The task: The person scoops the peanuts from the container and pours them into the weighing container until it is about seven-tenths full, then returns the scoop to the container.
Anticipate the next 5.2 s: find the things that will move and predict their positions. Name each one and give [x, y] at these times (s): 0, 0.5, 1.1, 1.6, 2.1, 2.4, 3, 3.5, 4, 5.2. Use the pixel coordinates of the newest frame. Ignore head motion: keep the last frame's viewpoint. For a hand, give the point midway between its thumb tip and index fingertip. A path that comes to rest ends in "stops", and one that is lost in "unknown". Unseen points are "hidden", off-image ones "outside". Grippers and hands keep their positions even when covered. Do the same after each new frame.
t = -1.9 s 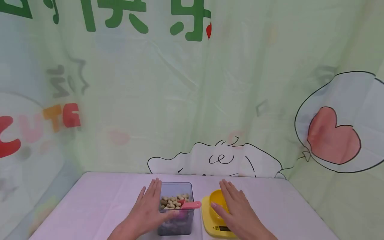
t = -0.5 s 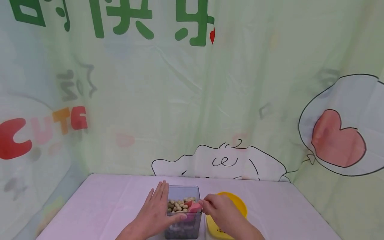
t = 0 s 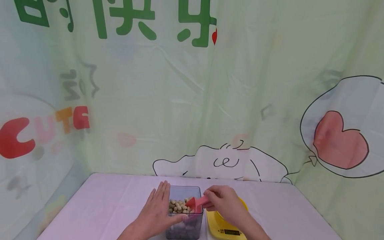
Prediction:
pink plastic scoop: [196, 203] [196, 202] [196, 197] [195, 200] [189, 202] [188, 203] [194, 201] [190, 205] [190, 206] [184, 203]
right hand: [212, 194] [215, 193] [218, 188] [210, 190] [204, 193] [204, 195] [208, 190] [204, 194] [204, 195] [200, 195]

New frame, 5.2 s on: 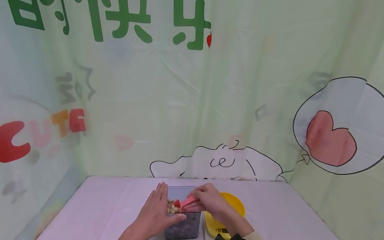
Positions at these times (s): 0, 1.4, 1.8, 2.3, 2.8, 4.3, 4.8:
pink plastic scoop: [182, 203] [190, 201] [194, 197] [204, 193] [216, 191] [241, 199] [243, 201]
scoopful of peanuts: [174, 208] [182, 203] [186, 199] [196, 194] [207, 191] [233, 199] [233, 206]
right hand: [197, 195] [215, 190] [220, 188] [230, 184] [243, 184] [269, 194] [268, 195]

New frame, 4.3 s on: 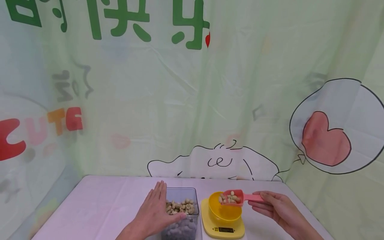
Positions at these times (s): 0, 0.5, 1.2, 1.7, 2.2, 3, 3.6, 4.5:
pink plastic scoop: [238, 198] [240, 200] [243, 198] [237, 193] [224, 187] [202, 188] [198, 189] [191, 199]
scoopful of peanuts: [230, 198] [230, 205] [221, 211] [221, 211] [221, 211] [221, 211] [221, 211] hidden
right hand: [266, 193] [265, 194] [268, 192] [262, 187] [250, 180] [227, 178] [219, 180] [205, 187]

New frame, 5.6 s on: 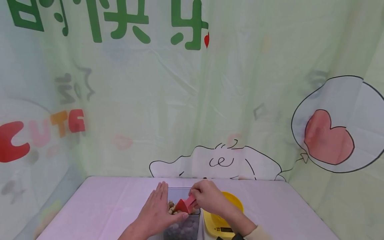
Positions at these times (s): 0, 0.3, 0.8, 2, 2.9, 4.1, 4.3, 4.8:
pink plastic scoop: [185, 204] [185, 204] [183, 207] [183, 204] [188, 202] [210, 192] [216, 192] [229, 194]
scoopful of peanuts: hidden hidden hidden [175, 208] [181, 204] [202, 193] [208, 192] [221, 194]
right hand: [198, 196] [197, 197] [196, 198] [200, 195] [212, 192] [237, 185] [243, 185] [258, 189]

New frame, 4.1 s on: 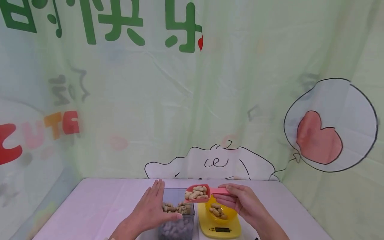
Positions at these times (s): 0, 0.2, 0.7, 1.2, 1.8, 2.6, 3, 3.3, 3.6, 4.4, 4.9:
pink plastic scoop: [204, 193] [210, 193] [223, 194] [232, 196] [238, 198] [238, 200] [241, 197] [245, 197] [245, 196] [236, 191] [226, 188]
scoopful of peanuts: [196, 193] [203, 192] [215, 194] [225, 196] [231, 198] [230, 202] [220, 209] stops
left hand: [182, 196] [188, 194] [207, 197] [222, 197] [228, 202] [224, 208] [224, 208] [224, 208] [224, 208] [220, 191] [203, 184]
right hand: [231, 185] [237, 185] [252, 189] [260, 191] [266, 193] [265, 194] [265, 192] [267, 192] [269, 190] [264, 185] [254, 182]

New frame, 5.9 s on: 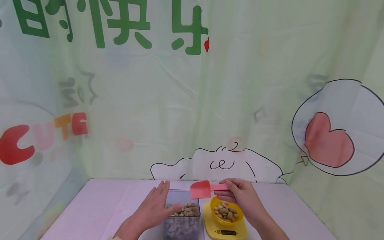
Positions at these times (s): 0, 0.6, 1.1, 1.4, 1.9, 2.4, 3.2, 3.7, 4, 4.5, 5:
pink plastic scoop: [206, 189] [193, 196] [190, 205] [186, 207] [187, 207] [182, 208] [181, 210] [183, 207] [184, 204] [191, 197] [189, 205]
right hand: [231, 181] [215, 186] [204, 195] [198, 197] [201, 197] [196, 199] [195, 201] [199, 196] [202, 192] [206, 186] [201, 192]

